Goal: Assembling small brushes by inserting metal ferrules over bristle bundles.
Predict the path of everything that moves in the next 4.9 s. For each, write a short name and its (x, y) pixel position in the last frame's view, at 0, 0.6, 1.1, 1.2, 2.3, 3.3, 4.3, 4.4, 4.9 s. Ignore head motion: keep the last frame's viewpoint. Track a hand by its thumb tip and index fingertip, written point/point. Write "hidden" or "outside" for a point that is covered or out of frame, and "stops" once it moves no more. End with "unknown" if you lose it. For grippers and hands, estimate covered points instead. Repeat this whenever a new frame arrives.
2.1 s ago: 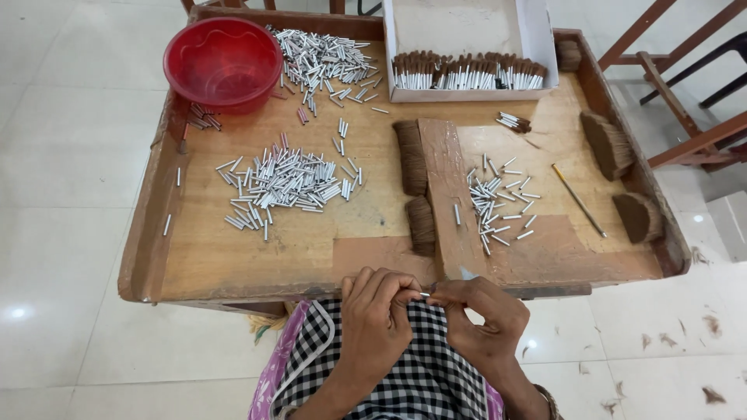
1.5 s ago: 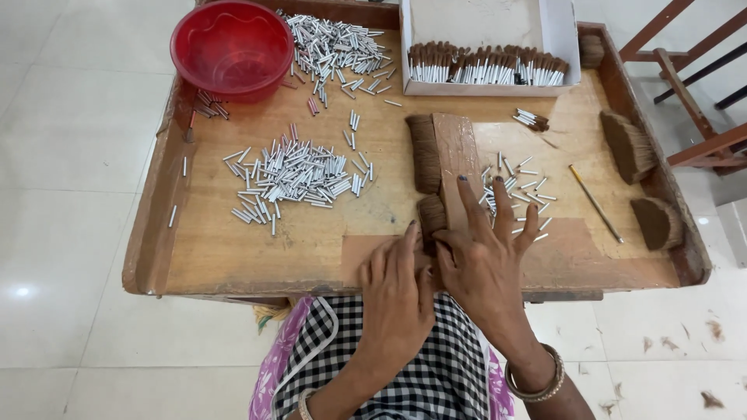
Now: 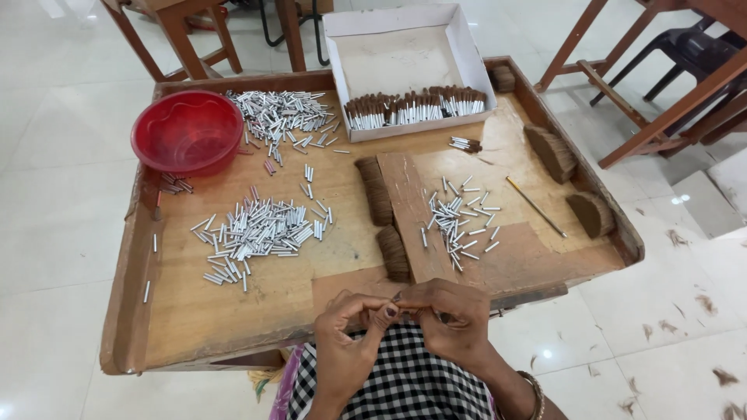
small silver metal ferrule: hidden hidden (385, 307) (386, 312) (376, 316) (386, 323) hidden hidden hidden
left hand: (391, 305)/(389, 303) (284, 271)/(286, 258) (366, 312)/(371, 306) (366, 314)/(371, 307) (351, 323)/(358, 313) (371, 332)/(373, 321) (388, 283)/(380, 266) (387, 282)/(381, 270) (393, 300)/(392, 296)
right hand: (413, 302)/(401, 297) (402, 295)/(394, 289) (414, 308)/(401, 304) (417, 309)/(405, 303) (404, 317)/(387, 299) (408, 311)/(401, 316) (394, 281)/(391, 272) (398, 285)/(395, 275) (407, 308)/(406, 282)

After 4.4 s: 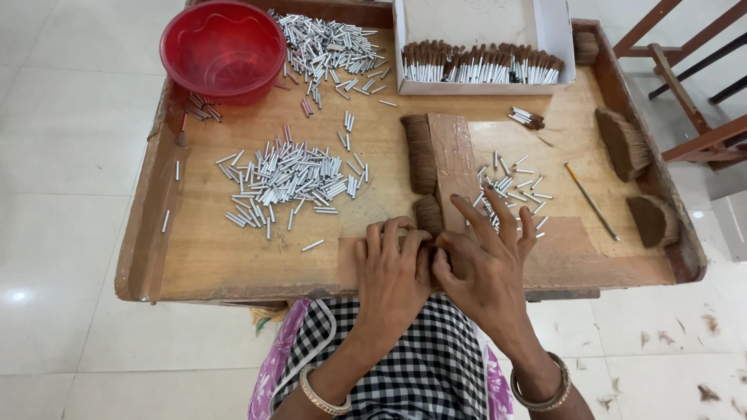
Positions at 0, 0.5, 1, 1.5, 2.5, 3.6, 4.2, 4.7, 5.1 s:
small silver metal ferrule: (313, 245) (313, 245) (313, 245) (403, 278) (410, 280) hidden hidden hidden hidden
left hand: (428, 251)/(422, 237) (439, 273)/(436, 269) (411, 289)/(404, 288) (378, 286)/(383, 281) (403, 280)/(394, 282) (419, 265)/(412, 230) (438, 265)/(440, 259) (431, 286)/(433, 284) (363, 252)/(360, 243)
right hand: (441, 257)/(440, 246) (451, 284)/(457, 257) (435, 289)/(424, 282) (418, 286)/(414, 282) (435, 292)/(417, 276) (432, 253)/(431, 242) (455, 273)/(460, 267) (474, 280)/(458, 279) (443, 275)/(426, 272)

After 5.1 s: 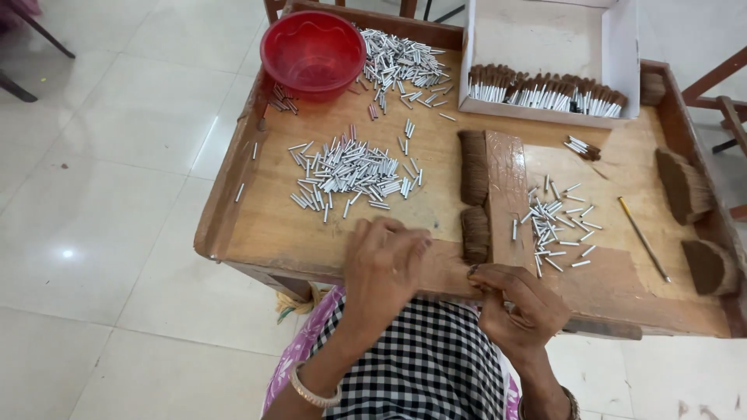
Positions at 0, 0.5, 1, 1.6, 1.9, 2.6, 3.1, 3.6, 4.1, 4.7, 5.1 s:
small silver metal ferrule: hidden (439, 249) (482, 296) (472, 289) (468, 286) (471, 300) (480, 314) hidden hidden hidden hidden
left hand: (424, 243)/(422, 234) (426, 251)/(427, 246) (474, 290)/(468, 292) (465, 282)/(458, 281) (453, 281)/(452, 281) (458, 294)/(460, 293) (463, 304)/(469, 306) (465, 280)/(461, 238) (475, 262)/(475, 245) (489, 283)/(489, 285) (467, 289)/(464, 284)
right hand: (496, 279)/(482, 271) (488, 281)/(482, 275) (511, 294)/(501, 288) (489, 299)/(488, 280) (489, 296)/(486, 265) (493, 297)/(483, 297) (497, 319)/(491, 312) (485, 263)/(486, 255) (492, 277)/(497, 268) (522, 294)/(513, 283) (483, 291)/(478, 282)

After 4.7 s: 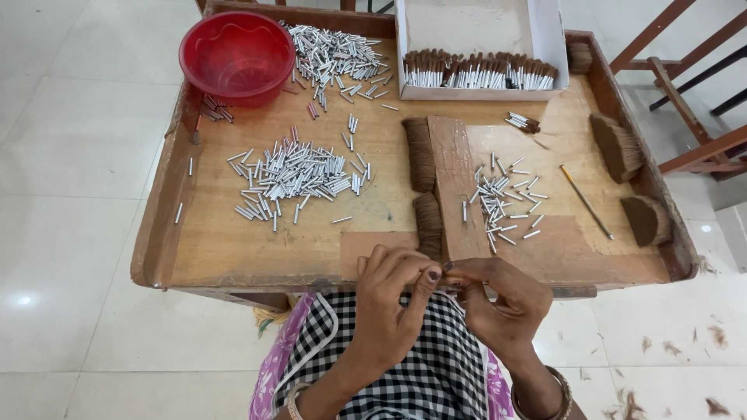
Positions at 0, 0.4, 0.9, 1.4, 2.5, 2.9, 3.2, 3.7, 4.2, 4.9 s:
small silver metal ferrule: (341, 219) (341, 219) (416, 267) (416, 277) (419, 288) (420, 289) (425, 287) hidden hidden hidden
left hand: (432, 271)/(435, 272) (414, 280)/(412, 274) (399, 268)/(400, 266) (397, 277)/(401, 276) (404, 278)/(403, 283) (405, 277)/(408, 285) (407, 279)/(411, 286) (413, 287)/(393, 239) (416, 256)/(413, 244) (431, 273)/(430, 271)
right hand: (468, 274)/(456, 265) (431, 278)/(423, 271) (441, 274)/(431, 265) (449, 274)/(434, 271) (441, 284)/(429, 279) (443, 285)/(434, 280) (453, 283)/(440, 279) (421, 257)/(424, 245) (428, 256)/(430, 248) (458, 272)/(448, 265)

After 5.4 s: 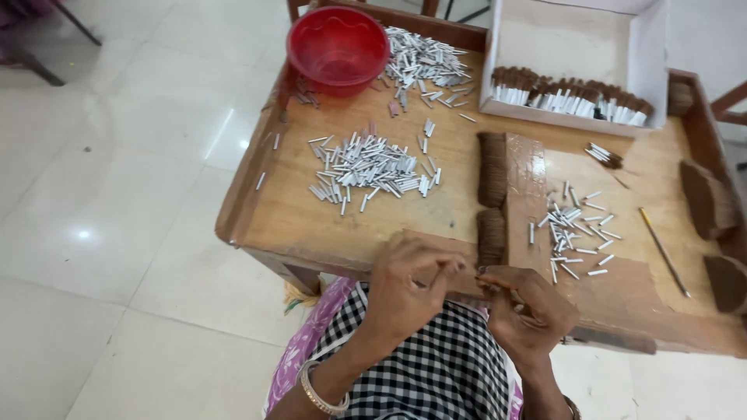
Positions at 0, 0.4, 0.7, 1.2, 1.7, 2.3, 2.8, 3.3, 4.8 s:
small silver metal ferrule: hidden (441, 263) (470, 287) (465, 281) (463, 281) hidden hidden hidden hidden
small silver metal ferrule: hidden (462, 208) (462, 208) (462, 208) (462, 208) (462, 208) (462, 208) (462, 208) (494, 272)
left hand: (458, 266)/(459, 264) (420, 258)/(422, 255) (456, 281)/(456, 281) (445, 273)/(450, 273) (439, 275)/(447, 273) (479, 266)/(471, 222) (483, 250)/(486, 226) (507, 256)/(499, 251) (472, 271)/(481, 265)
right hand: (502, 287)/(490, 272) (473, 278)/(471, 274) (487, 286)/(488, 284) (496, 290)/(486, 274) (486, 293)/(475, 272) (532, 256)/(540, 243) (496, 245)/(496, 234) (513, 267)/(518, 258) (510, 279)/(508, 270)

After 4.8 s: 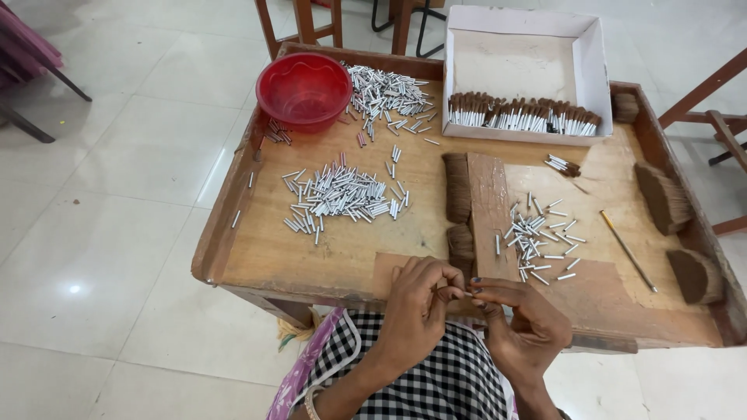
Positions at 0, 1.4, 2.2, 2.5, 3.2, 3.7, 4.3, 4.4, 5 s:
small silver metal ferrule: (468, 293) (460, 308) hidden hidden hidden hidden hidden hidden hidden
tuft of brown bristles: hidden hidden hidden (472, 271) (475, 306) (447, 298) (446, 304) (449, 306) (444, 301)
left hand: (448, 293)/(455, 287) (438, 303)/(446, 302) (460, 281)/(460, 248) (462, 277)/(461, 261) (460, 293)/(471, 297) (376, 263)/(368, 251) (426, 300)/(429, 299) (431, 304)/(432, 303) (427, 297)/(425, 297)
right hand: (486, 299)/(482, 290) (492, 308)/(479, 301) (474, 273)/(473, 262) (480, 281)/(483, 270) (507, 306)/(493, 295) (465, 299)/(452, 292) (450, 305)/(450, 300) (457, 305)/(456, 299) (459, 310)/(449, 292)

